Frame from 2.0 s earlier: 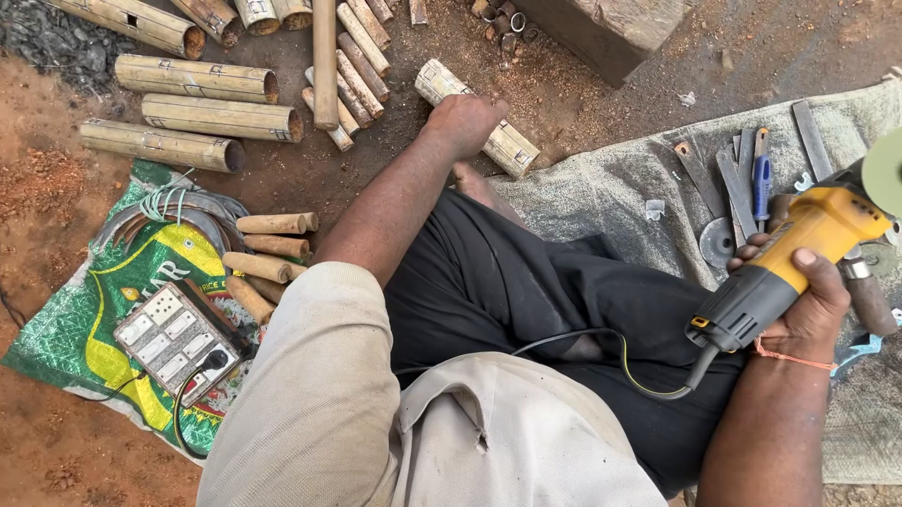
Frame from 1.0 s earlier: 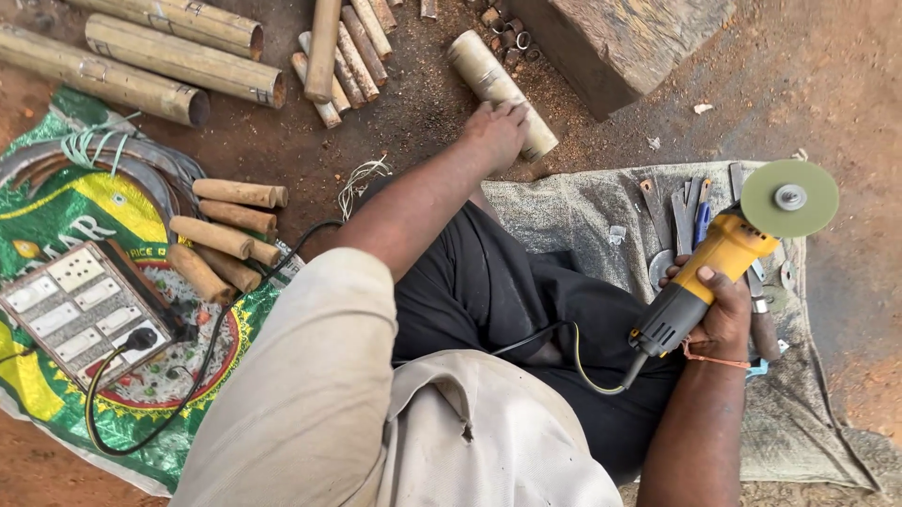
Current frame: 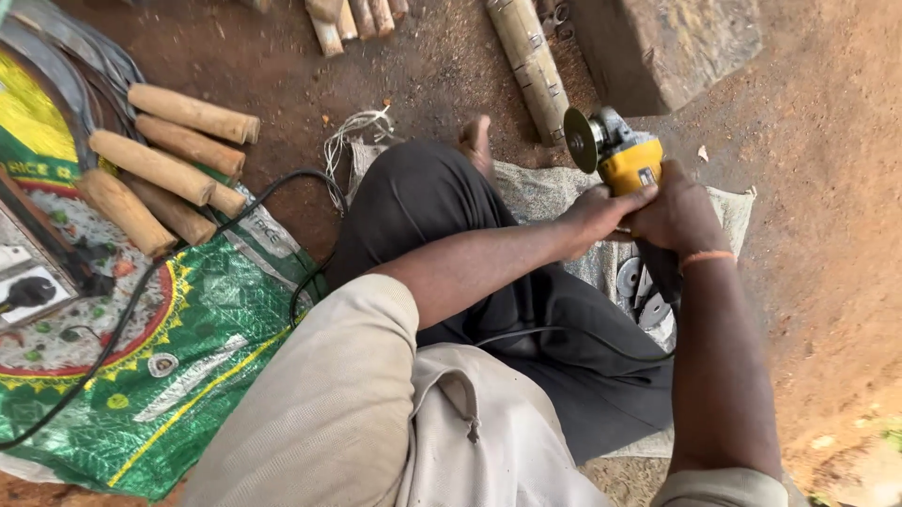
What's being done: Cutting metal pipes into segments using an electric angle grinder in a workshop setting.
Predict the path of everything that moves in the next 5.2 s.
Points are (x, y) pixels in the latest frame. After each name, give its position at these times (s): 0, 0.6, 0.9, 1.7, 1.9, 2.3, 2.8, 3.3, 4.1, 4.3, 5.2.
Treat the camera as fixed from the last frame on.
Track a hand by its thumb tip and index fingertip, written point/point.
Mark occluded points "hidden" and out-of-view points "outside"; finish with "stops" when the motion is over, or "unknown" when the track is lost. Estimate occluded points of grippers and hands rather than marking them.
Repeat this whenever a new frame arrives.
yellow angle grinder: (634, 173) (644, 147) (643, 144) (642, 141) stops
left hand: (653, 191)/(648, 202) (658, 156)/(652, 180) (656, 154)/(652, 176) (655, 149)/(651, 171) (654, 148)/(651, 171) (650, 145)/(649, 168) (653, 144)/(652, 172) (657, 145)/(663, 170) stops
right hand: (627, 214)/(659, 179) (646, 191)/(673, 155) (646, 192)/(671, 152) (649, 187)/(671, 149) (644, 187)/(671, 148) (647, 186)/(674, 145) (647, 186)/(674, 148) (657, 179)/(679, 146) stops

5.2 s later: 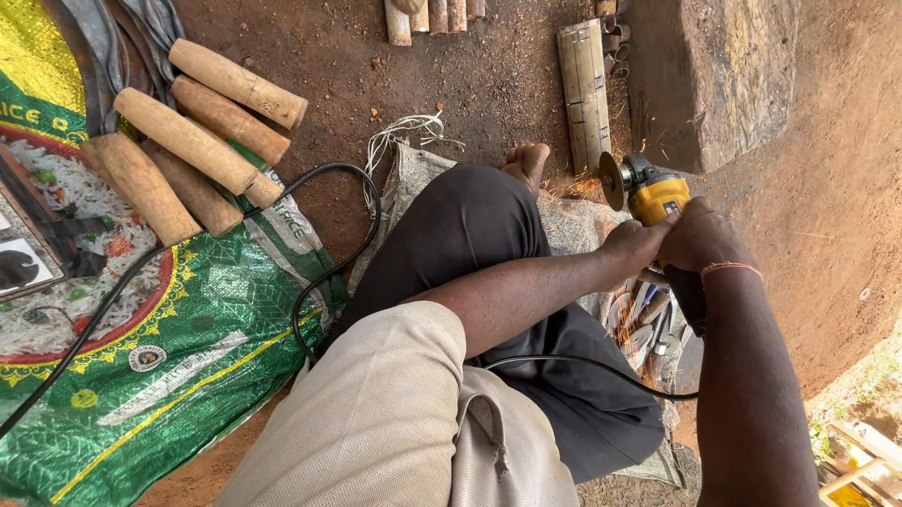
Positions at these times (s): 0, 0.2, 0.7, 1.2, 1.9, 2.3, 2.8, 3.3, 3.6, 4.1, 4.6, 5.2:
yellow angle grinder: (661, 206) (663, 204) (658, 210) (660, 206) (656, 207) (656, 207) (689, 203) (666, 210) (664, 212) (656, 215) (716, 162) (674, 111)
left hand: (672, 216)/(668, 242) (671, 217)/(669, 245) (668, 220)/(666, 246) (671, 217)/(669, 244) (668, 217)/(667, 244) (666, 213)/(666, 243) (698, 220)/(680, 231) (678, 227)/(672, 247) (676, 225)/(676, 248) (668, 232)/(666, 251) (726, 187)/(709, 202) (684, 130)/(677, 146)
right hand: (664, 251)/(689, 224) (662, 249)/(686, 221) (659, 252)/(686, 226) (661, 255)/(689, 223) (658, 251)/(683, 224) (661, 252)/(683, 224) (670, 254)/(712, 222) (664, 259)/(692, 233) (664, 255)/(692, 229) (655, 254)/(685, 229) (695, 222)/(731, 196) (678, 155)/(703, 136)

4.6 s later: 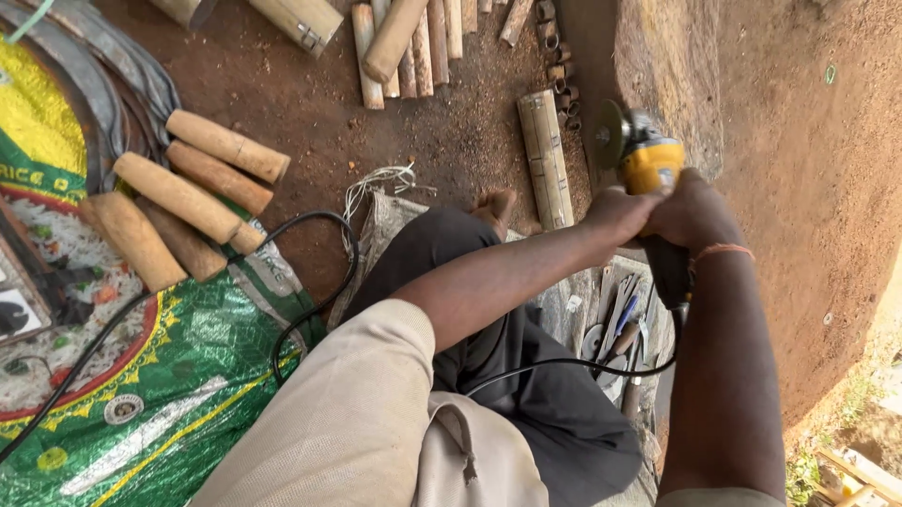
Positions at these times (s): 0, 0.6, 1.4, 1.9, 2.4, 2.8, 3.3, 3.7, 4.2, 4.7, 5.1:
yellow angle grinder: (654, 173) (612, 131) (606, 131) (609, 138) (627, 124) (611, 129) stops
left hand: (665, 195)/(654, 209) (622, 147)/(620, 162) (615, 145)/(614, 163) (616, 156)/(619, 170) (630, 144)/(620, 157) (623, 146)/(612, 164) (620, 148)/(613, 168) (614, 149)/(610, 169) (617, 149)/(618, 170) stops
right hand: (642, 228)/(671, 202) (619, 170)/(639, 152) (608, 173)/(634, 150) (616, 172)/(635, 158) (626, 163)/(645, 144) (621, 170)/(641, 148) (615, 172)/(633, 152) (613, 172)/(633, 149) (611, 179)/(636, 153) (611, 180)/(635, 154) (603, 184)/(634, 150)

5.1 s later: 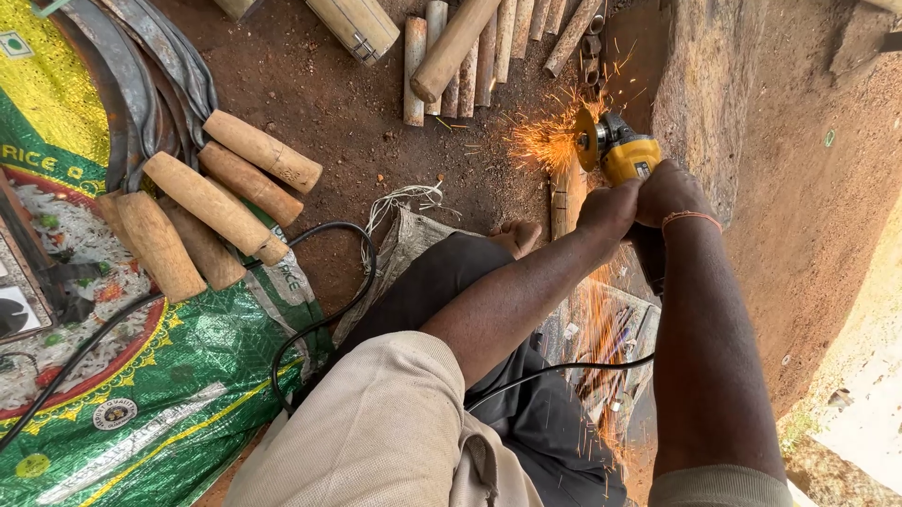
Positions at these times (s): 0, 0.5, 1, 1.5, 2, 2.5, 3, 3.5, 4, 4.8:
yellow angle grinder: (633, 166) (629, 171) (672, 201) (642, 260) (643, 261) (644, 273) (661, 253) (690, 303) (688, 339) (681, 313)
marked beige metal pipe: (568, 184) (568, 184) (568, 184) (568, 184) (568, 184) (568, 184) (568, 184) (568, 184) (590, 169) (597, 170)
left hand: (638, 182)/(639, 202) (633, 186)/(635, 207) (674, 219)/(654, 233) (654, 275)/(646, 288) (658, 278)/(653, 300) (657, 289)/(649, 304) (671, 275)/(655, 285) (690, 327)/(673, 282) (556, 231)/(593, 229) (555, 286)/(577, 266)
right hand: (626, 216)/(658, 186) (619, 221)/(656, 189) (656, 247)/(689, 228) (633, 306)/(660, 273) (637, 310)/(665, 279) (640, 316)/(666, 289) (647, 294)/(678, 270) (664, 310)/(686, 284) (661, 345)/(684, 326) (656, 322)/(684, 303)

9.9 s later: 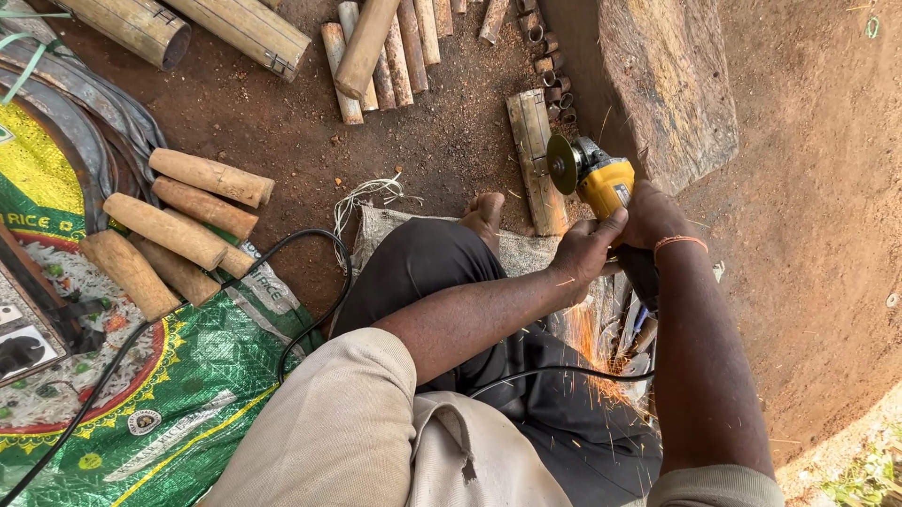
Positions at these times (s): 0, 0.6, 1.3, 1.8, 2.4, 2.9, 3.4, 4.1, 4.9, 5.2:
yellow angle grinder: (607, 192) (606, 190) (607, 192) (607, 192) (606, 192) (607, 194) (606, 196) (608, 203) outside outside
left hand: (619, 213)/(619, 228) (617, 211)/(618, 227) (618, 213)/(618, 229) (616, 212)/(616, 232) (614, 212)/(620, 233) (614, 214)/(616, 237) (613, 218)/(615, 237) (613, 225)/(614, 241) (653, 407)/(650, 372) outside/(618, 502)
right hand: (609, 239)/(632, 203) (613, 235)/(635, 201) (612, 238)/(636, 203) (611, 240)/(634, 201) (610, 240)/(632, 202) (608, 242)/(636, 206) (608, 245)/(634, 208) (609, 248)/(637, 214) outside outside

